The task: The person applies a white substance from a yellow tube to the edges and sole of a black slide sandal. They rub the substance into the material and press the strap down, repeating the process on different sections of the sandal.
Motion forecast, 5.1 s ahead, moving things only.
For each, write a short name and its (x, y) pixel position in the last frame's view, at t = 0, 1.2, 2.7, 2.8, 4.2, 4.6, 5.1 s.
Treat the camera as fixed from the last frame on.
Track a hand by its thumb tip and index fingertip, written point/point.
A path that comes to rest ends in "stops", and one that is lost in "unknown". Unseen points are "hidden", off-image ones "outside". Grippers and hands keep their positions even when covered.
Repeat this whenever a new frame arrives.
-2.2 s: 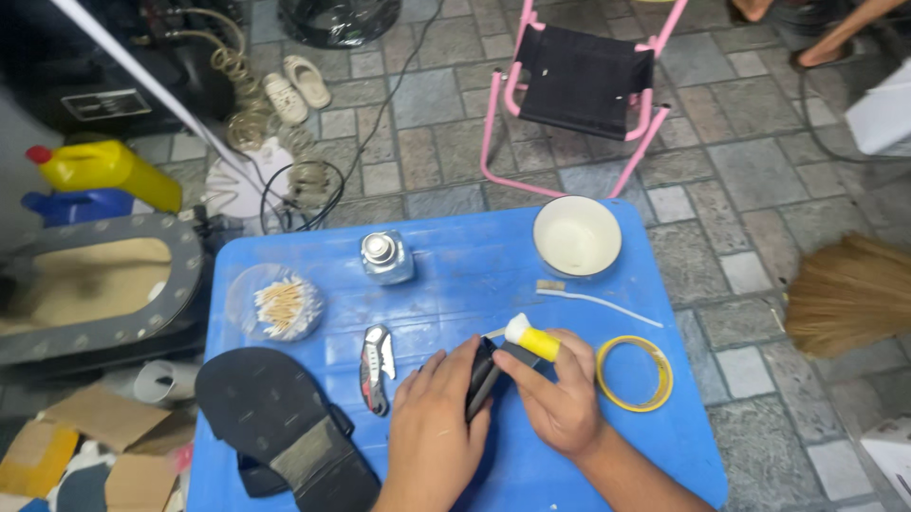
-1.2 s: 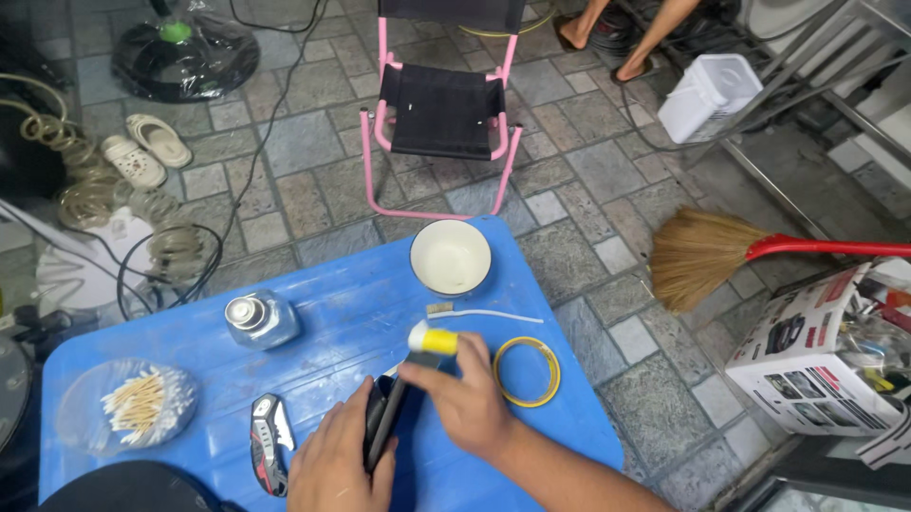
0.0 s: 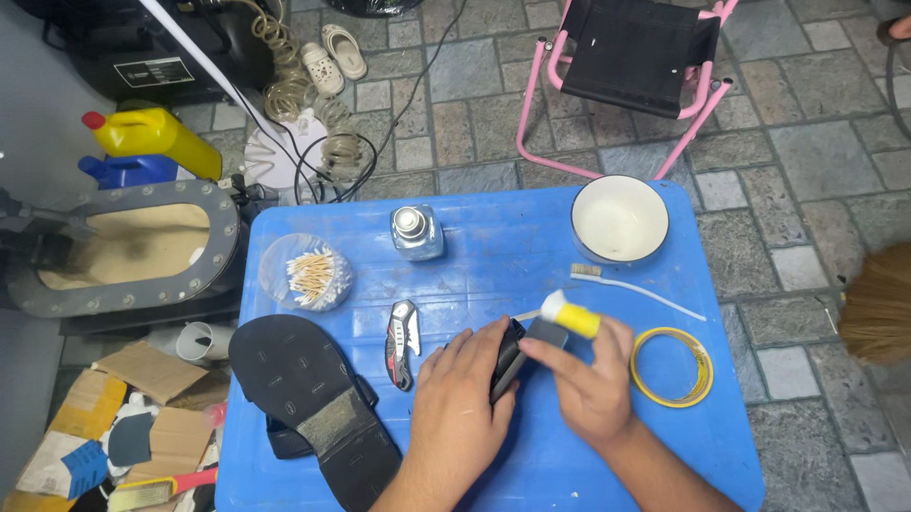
black slide sandal: (505, 364) (498, 329) (537, 345) (536, 345) (539, 349) (545, 355) (544, 356)
small dark sandpaper piece: (545, 336) (552, 325) (575, 417) (577, 419) (587, 442) (590, 456) (578, 421)
left hand: (513, 390)/(501, 318) (489, 414)/(468, 379) (557, 304)/(542, 299) (560, 304)/(546, 299) (564, 302)/(550, 299) stops
right hand: (553, 350)/(528, 335) (552, 328)/(550, 323) (560, 412)/(578, 410) (561, 408)/(581, 408) (571, 430)/(597, 440) (571, 443)/(600, 454) (566, 428)/(595, 437)

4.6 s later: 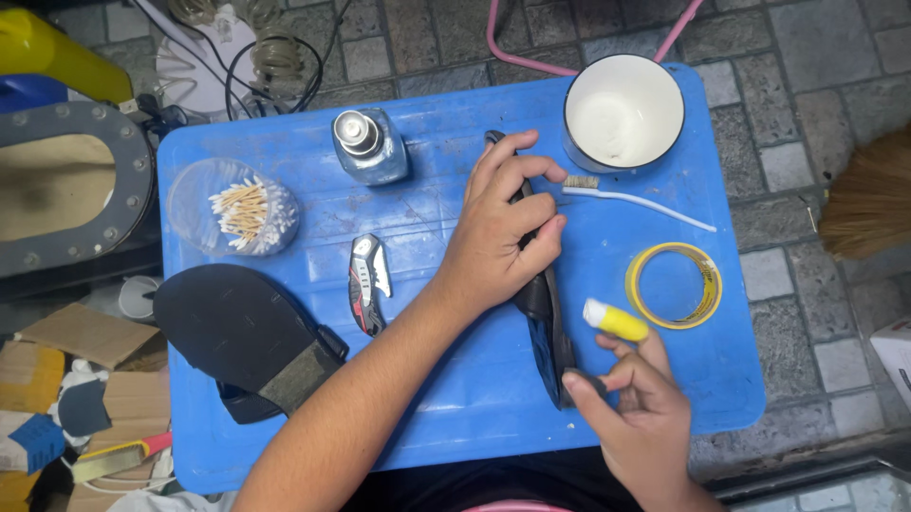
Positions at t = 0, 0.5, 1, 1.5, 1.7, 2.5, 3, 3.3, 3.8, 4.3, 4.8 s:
small dark sandpaper piece: (588, 383) (574, 348) (572, 340) (576, 351) (566, 303) (566, 316) (574, 345) (581, 359) (574, 329) (575, 346) (584, 290)
left hand: (561, 225)/(541, 224) (560, 227)/(541, 225) (559, 226)/(540, 225) (560, 222)/(540, 223) (560, 225)/(543, 226) (559, 224)/(541, 225) (560, 223)/(545, 221) (561, 223)/(546, 220) (560, 223)/(545, 223) (556, 223)/(539, 224) (555, 220)/(512, 120)
right hand: (567, 370)/(599, 380) (561, 356)/(592, 363) (561, 334)/(593, 342) (560, 336)/(593, 346) (558, 299)/(587, 306) (558, 311)/(583, 310) (562, 343)/(592, 345) (566, 344)/(600, 356) (561, 331)/(593, 337) (562, 338)/(594, 341) (584, 282)/(598, 280)

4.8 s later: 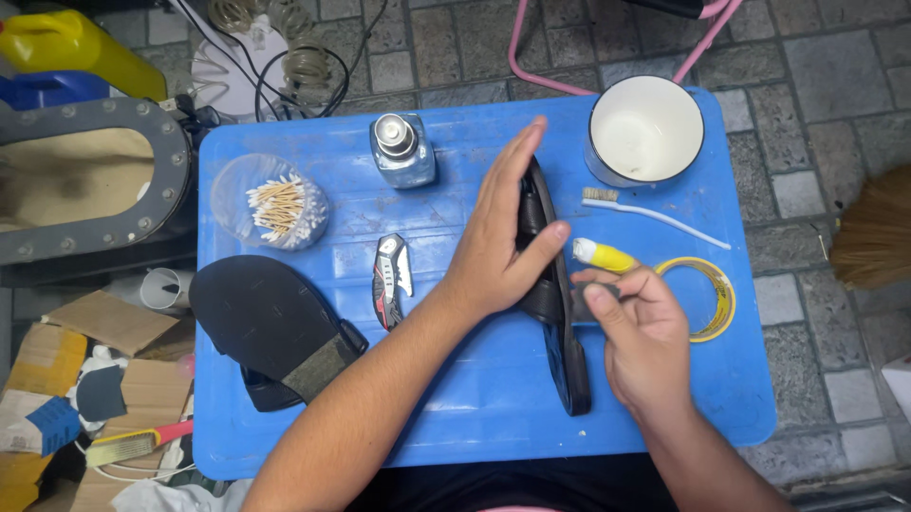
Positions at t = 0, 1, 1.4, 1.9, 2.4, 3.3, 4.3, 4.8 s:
black slide sandal: (551, 284) (589, 288) (489, 305) (487, 301) (508, 298) (501, 275) hidden hidden
small dark sandpaper piece: (595, 299) (670, 242) (657, 236) (652, 229) (621, 291) (574, 365) hidden hidden
glass bottle with silver pump top: (403, 151) (403, 151) (403, 151) (403, 151) (403, 151) (403, 151) (143, 250) hidden
left hand: (570, 227)/(533, 131) (579, 329)/(593, 265) (542, 235)/(527, 214) (553, 286)/(525, 271) (573, 262)/(504, 260) (427, 163)/(310, 106) (147, 309)/(47, 256) unknown
right hand: (596, 290)/(609, 289) (671, 239)/(678, 236) (663, 239)/(670, 236) (663, 229)/(667, 228) (627, 295)/(627, 281) (570, 370)/(580, 352) unknown

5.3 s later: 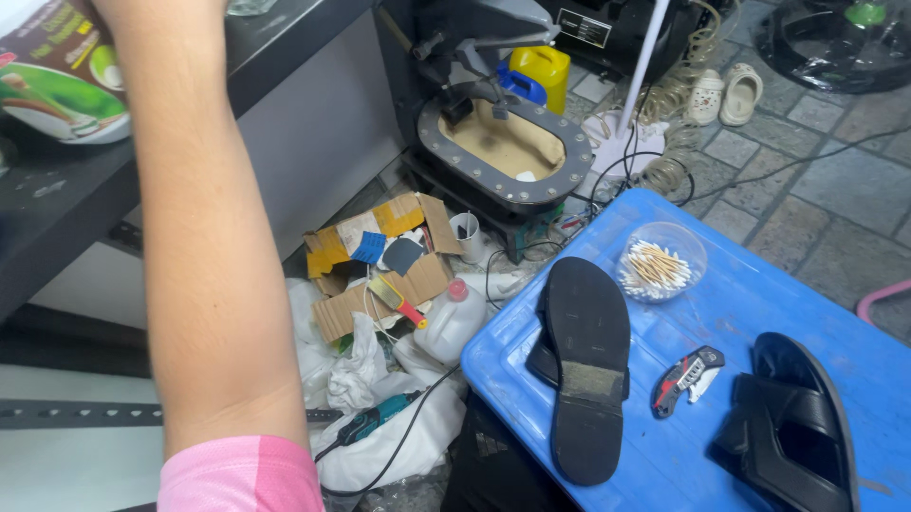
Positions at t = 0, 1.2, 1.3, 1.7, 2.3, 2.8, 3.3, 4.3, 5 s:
black slide sandal: hidden (818, 445) (812, 439) (809, 436) (816, 437) (812, 439) (814, 441) (833, 440) (842, 443)
left hand: (410, 139)/(389, 103) outside/(850, 481) outside/(848, 481) outside/(849, 484) outside/(855, 483) outside/(850, 482) outside/(853, 483) outside outside

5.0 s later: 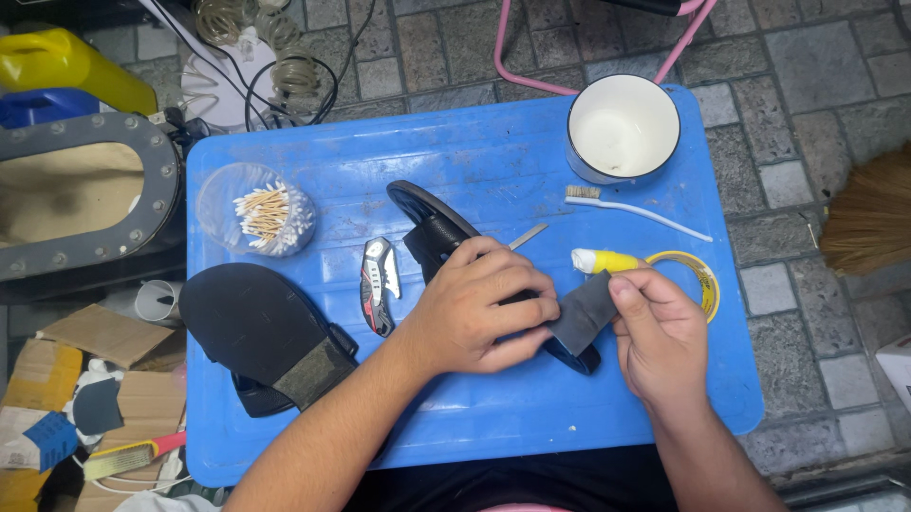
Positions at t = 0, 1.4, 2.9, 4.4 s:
small dark sandpaper piece: (584, 313) (572, 308) (554, 305) (566, 336)
left hand: (545, 334)/(549, 315) (551, 318)/(542, 297) (538, 339)/(518, 282) (528, 342)/(508, 292)
right hand: (620, 286)/(604, 279) (574, 330)/(588, 276) (555, 327)/(561, 291) (552, 344)/(587, 350)

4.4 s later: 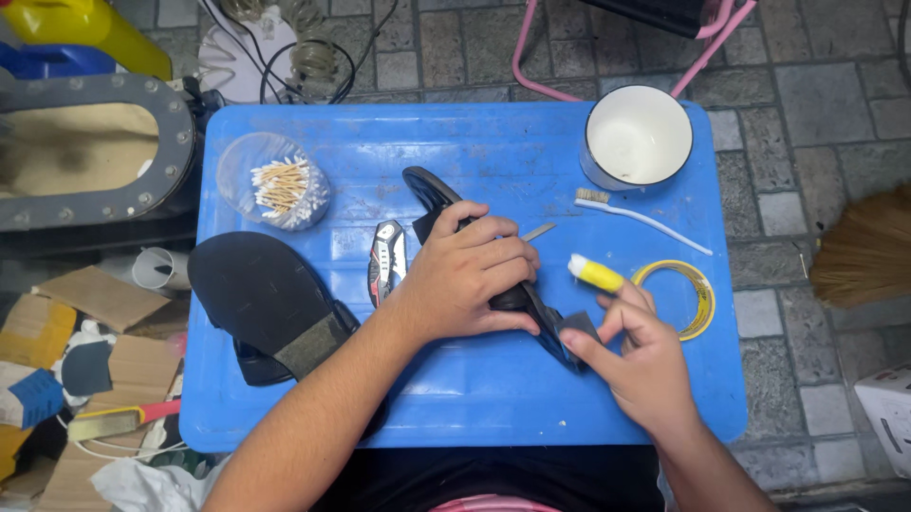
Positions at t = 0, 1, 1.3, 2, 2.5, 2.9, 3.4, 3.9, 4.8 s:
small dark sandpaper piece: (576, 330) (583, 332) (587, 344) (565, 316) (582, 336) (578, 325) (591, 342) (584, 338) (607, 353)
right hand: (562, 337)/(596, 345) (565, 344)/(602, 353) (567, 348)/(609, 356) (557, 332)/(596, 337) (564, 341)/(596, 349) (564, 334)/(595, 344) (577, 347)/(612, 358) (572, 351)/(610, 354) (609, 361)/(620, 355)

